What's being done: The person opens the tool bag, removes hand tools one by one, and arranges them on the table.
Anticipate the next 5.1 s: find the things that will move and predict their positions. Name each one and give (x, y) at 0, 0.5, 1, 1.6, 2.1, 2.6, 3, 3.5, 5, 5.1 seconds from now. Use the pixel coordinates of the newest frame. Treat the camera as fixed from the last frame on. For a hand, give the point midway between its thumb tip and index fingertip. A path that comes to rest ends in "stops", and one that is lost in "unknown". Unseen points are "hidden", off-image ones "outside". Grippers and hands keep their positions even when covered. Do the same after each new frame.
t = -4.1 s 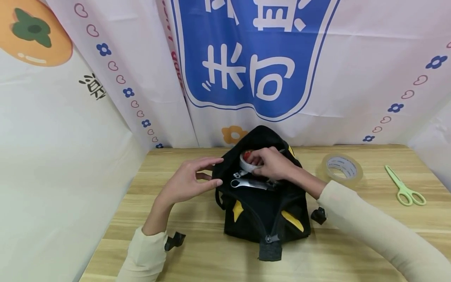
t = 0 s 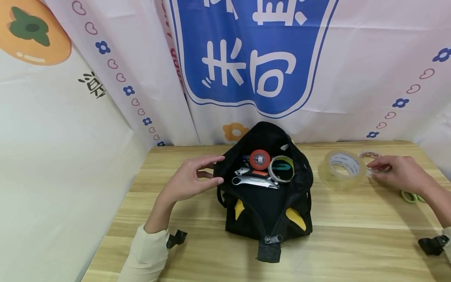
white tape roll with yellow core: (281, 168) (281, 168) (281, 168) (281, 168) (281, 168) (281, 168) (281, 168) hidden (261, 178) (261, 178)
right hand: (363, 170) (365, 156) (345, 146) (309, 141) (278, 146) (256, 152) (250, 154) (248, 162) (245, 170) (245, 170)

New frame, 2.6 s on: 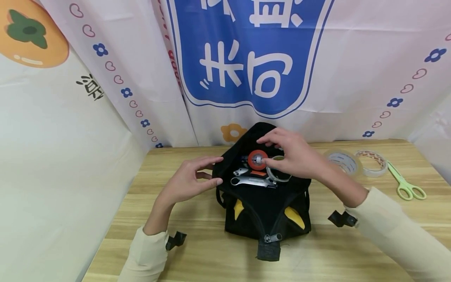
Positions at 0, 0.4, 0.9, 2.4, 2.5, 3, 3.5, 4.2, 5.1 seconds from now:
white tape roll with yellow core: (279, 169) (279, 169) hidden (260, 178) (260, 178) (260, 178) (260, 179) (257, 186) (256, 181)
right hand: (255, 152) (248, 155) (246, 162) (244, 170) (244, 170) (244, 168) (242, 171) (242, 177) (245, 170)

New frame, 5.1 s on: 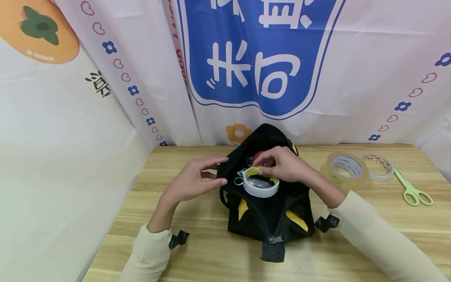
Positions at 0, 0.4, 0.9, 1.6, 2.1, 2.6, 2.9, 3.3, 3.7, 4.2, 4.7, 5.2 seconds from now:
white tape roll with yellow core: (261, 182) (272, 180) (304, 172) (352, 176) (382, 181) (387, 189) (389, 193) (386, 193) (391, 196) stops
right hand: (250, 170) (263, 166) (293, 156) (342, 162) (371, 168) unknown

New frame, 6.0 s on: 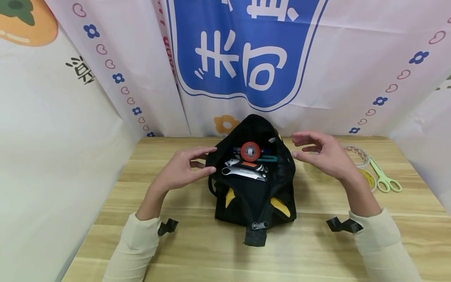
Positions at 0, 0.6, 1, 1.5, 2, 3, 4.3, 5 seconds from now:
silver utility knife: (245, 173) (245, 173) (245, 173) (245, 173) (245, 173) (245, 173) (245, 174) (247, 161)
right hand: (285, 145) (273, 144) (264, 143) (247, 147) (236, 151) (230, 167) (232, 172) (233, 159)

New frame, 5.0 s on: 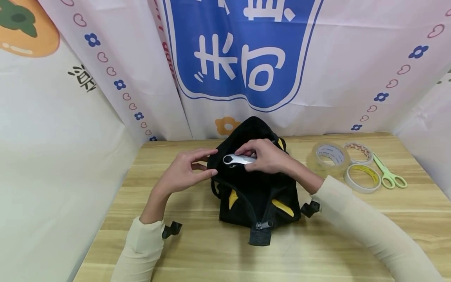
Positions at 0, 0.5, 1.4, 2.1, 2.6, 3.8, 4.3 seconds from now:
silver utility knife: (249, 161) (260, 156) (320, 159) (328, 162) (336, 168) (339, 184) (335, 197)
right hand: (235, 160) (249, 155) (305, 156) (314, 158) (322, 164) (325, 180) (320, 188)

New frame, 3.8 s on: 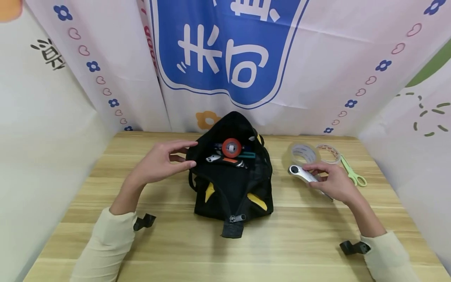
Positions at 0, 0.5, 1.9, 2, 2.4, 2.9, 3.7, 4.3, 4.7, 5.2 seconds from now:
silver utility knife: (311, 181) (306, 193) (299, 197) (299, 197) (299, 197) (299, 197) (299, 197) (299, 197) hidden hidden
right hand: (299, 177) (293, 185) (287, 166) (286, 163) (279, 152) (261, 141) (234, 138) (223, 143) (222, 147) (225, 148)

